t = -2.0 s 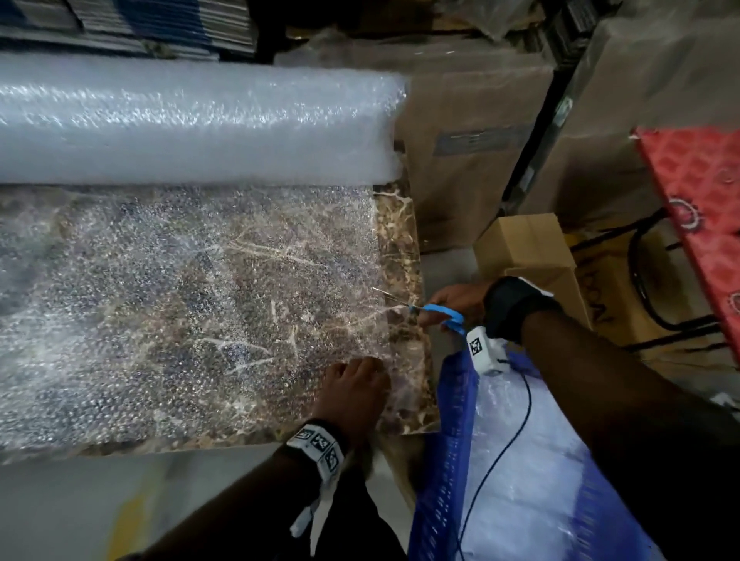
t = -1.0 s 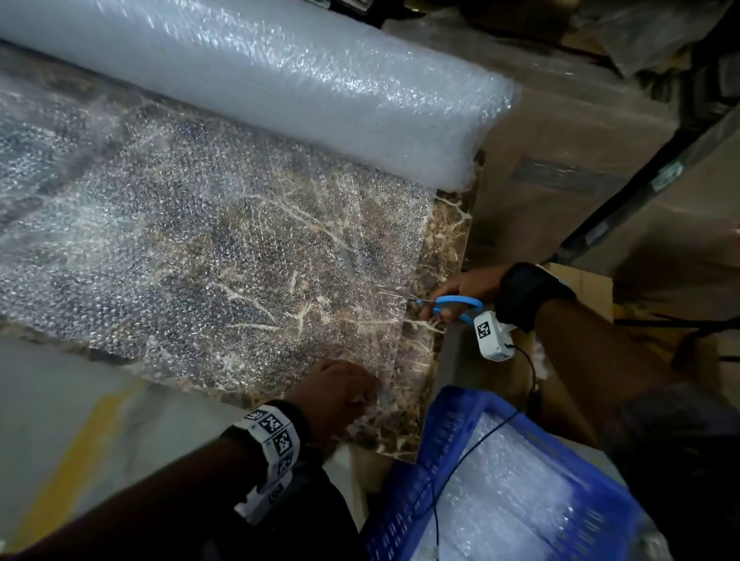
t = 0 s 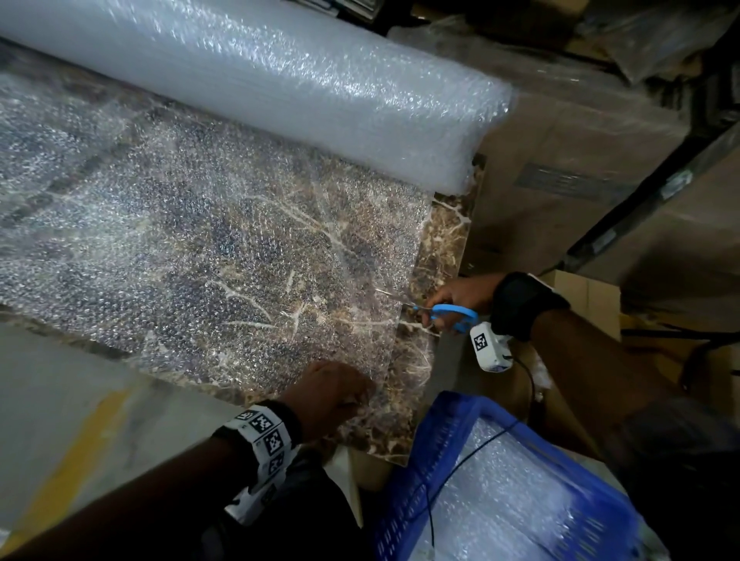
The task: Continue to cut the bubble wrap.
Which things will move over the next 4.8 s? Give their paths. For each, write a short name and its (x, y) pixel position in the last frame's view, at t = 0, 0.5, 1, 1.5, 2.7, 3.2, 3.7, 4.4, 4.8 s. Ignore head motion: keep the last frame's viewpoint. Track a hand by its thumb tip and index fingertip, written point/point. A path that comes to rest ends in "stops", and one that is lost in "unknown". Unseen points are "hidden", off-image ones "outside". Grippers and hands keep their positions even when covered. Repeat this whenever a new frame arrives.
left hand: (360, 406)/(371, 393) (361, 406)/(374, 391) (401, 328)/(372, 311) (397, 318)/(378, 307) (393, 294)/(382, 312) (390, 302)/(384, 316) (390, 307)/(383, 318) (391, 316)/(385, 325) (393, 316)/(383, 324)
right hand: (427, 329)/(427, 326) (416, 317)/(419, 316) (424, 320)/(423, 317) (419, 310)/(419, 320) (414, 316)/(419, 315) (414, 321)/(419, 314) (411, 320)/(419, 321) (415, 317)/(428, 330) (418, 325)/(427, 327)

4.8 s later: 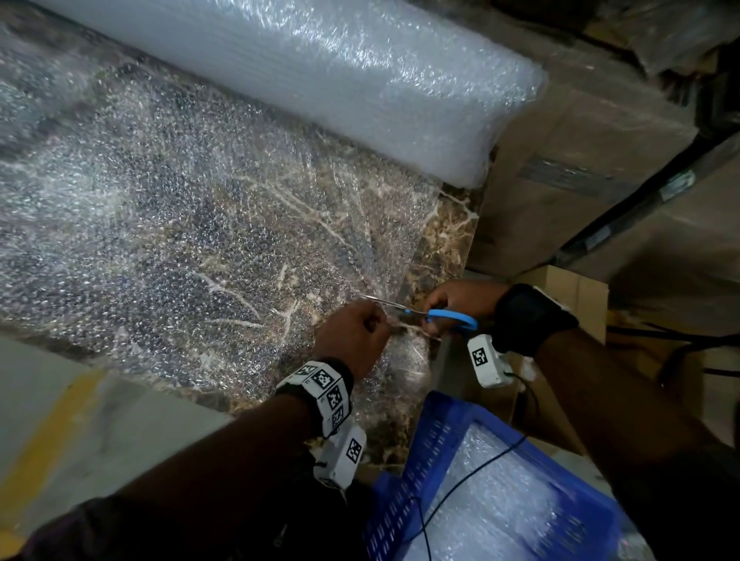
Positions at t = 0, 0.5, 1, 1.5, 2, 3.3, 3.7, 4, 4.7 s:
blue-handled scissors: (425, 313) (431, 316) (413, 310) (403, 310) (385, 304) (361, 288) (360, 289) (366, 283) (338, 276)
left hand: (395, 320)/(383, 327) (394, 324)/(383, 333) (385, 330)/(380, 336) (381, 333)/(377, 338) (379, 336)/(372, 341) (300, 357)/(280, 303) stops
right hand: (421, 329)/(429, 330) (425, 331)/(436, 335) (402, 317)/(419, 328) (394, 321)/(409, 327) (375, 313)/(390, 321) (354, 301)/(385, 301) (349, 290)/(366, 308) (353, 288)/(378, 304) (326, 283)/(350, 295)

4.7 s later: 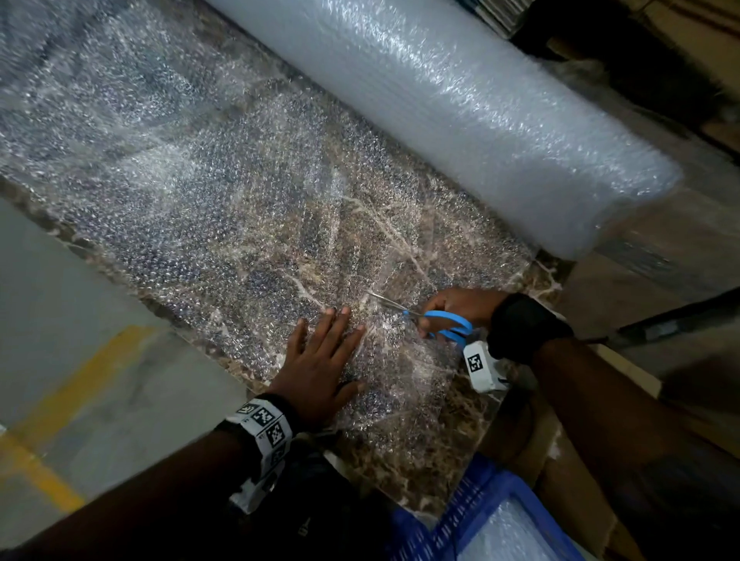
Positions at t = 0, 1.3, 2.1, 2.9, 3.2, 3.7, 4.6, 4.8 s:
blue-handled scissors: (423, 316) (424, 314) (406, 310) (396, 308) (412, 331) (371, 383) (336, 430) (341, 433)
left hand: (365, 380)/(359, 327) (364, 383)/(359, 329) (362, 382)/(359, 328) (359, 383)/(360, 326) (322, 363)/(342, 335) (254, 370)/(280, 341) (203, 373)/(237, 365) (204, 362)/(235, 360)
right hand: (415, 322)/(426, 336) (418, 315)/(427, 335) (396, 322)/(422, 329) (381, 318)/(407, 330) (401, 332)/(424, 358) (363, 402)/(383, 386) (318, 449)/(349, 437) (325, 454)/(357, 440)

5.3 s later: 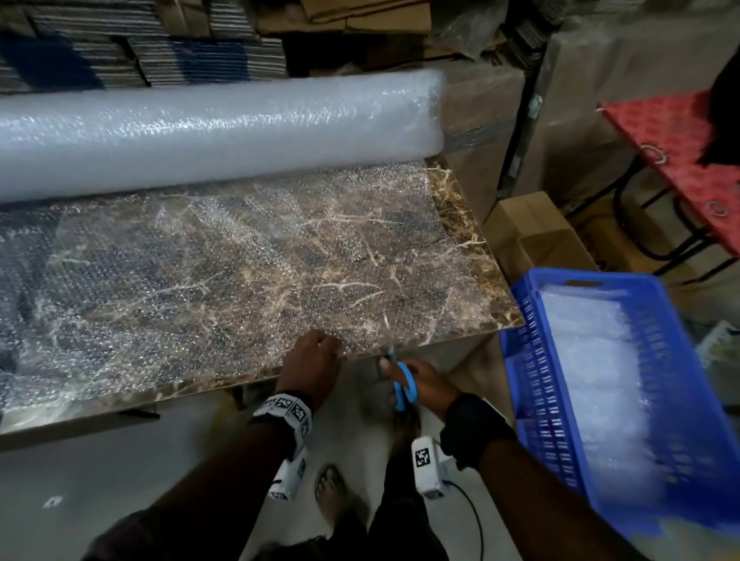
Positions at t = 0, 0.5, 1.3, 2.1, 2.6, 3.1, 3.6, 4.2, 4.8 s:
blue-handled scissors: (399, 372) (381, 390) (372, 379) (370, 376) (367, 361) (365, 350) (365, 353) (366, 346) (362, 330)
left hand: (338, 360)/(337, 350) (342, 348)/(339, 345) stops
right hand: (380, 366)/(387, 378) (368, 381)/(369, 404) (359, 370)/(356, 379) (353, 376)/(356, 384) (356, 342)/(353, 363) (351, 343)/(356, 360) (348, 351)/(357, 366) (356, 332)/(358, 359) (344, 318)/(353, 344)

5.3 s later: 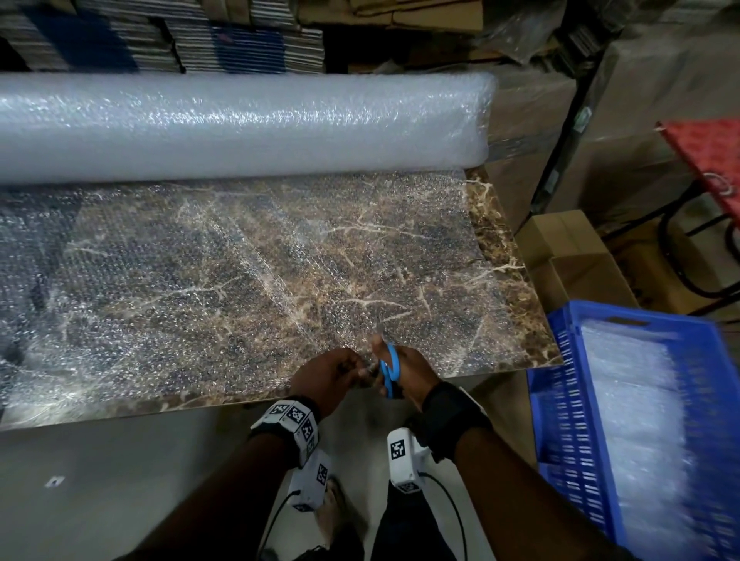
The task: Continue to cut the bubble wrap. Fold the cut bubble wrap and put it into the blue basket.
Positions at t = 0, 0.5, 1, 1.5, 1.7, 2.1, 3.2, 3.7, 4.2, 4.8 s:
blue-handled scissors: (386, 350) (385, 333) (384, 329) (383, 320) (382, 317) (394, 327) (329, 313) (333, 308) stops
cut piece of bubble wrap: hidden hidden hidden hidden hidden (457, 324) (457, 324) (452, 321) (464, 328) (473, 326)
left hand: (362, 370)/(359, 371) (364, 371)/(358, 370) (364, 373)/(360, 370) (364, 373)/(359, 369) (363, 373)/(359, 370) (363, 373)/(359, 373) (348, 403)/(364, 387) (394, 407)/(406, 367) (408, 399)/(425, 388) (415, 346)/(418, 338)
right hand: (370, 335)/(376, 366) (367, 320)/(376, 348) (366, 310)/(374, 341) (364, 307)/(369, 335) (366, 304)/(372, 339) (374, 316)/(382, 348) (336, 325)/(341, 299) (428, 349)/(439, 315) (498, 358)/(484, 337) (511, 324)/(514, 326)

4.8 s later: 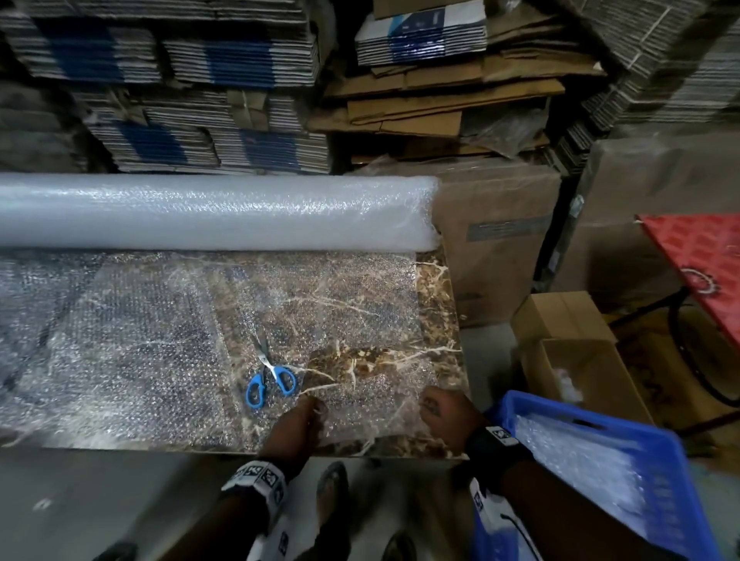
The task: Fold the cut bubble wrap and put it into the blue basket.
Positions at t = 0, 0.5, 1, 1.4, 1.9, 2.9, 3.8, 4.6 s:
cut piece of bubble wrap: (370, 407) (366, 388) (366, 383) (366, 378) (372, 381) (395, 463) outside outside
left hand: (320, 420)/(323, 412) (319, 383)/(320, 381) (316, 386)/(316, 380) (333, 399)/(342, 385) (337, 452)/(342, 388) (341, 458)/(342, 430) outside outside
right hand: (420, 410)/(425, 412) (408, 368)/(420, 370) (404, 366)/(412, 347) (392, 367)/(390, 351) (397, 403)/(406, 366) (452, 457)/(458, 448) outside outside

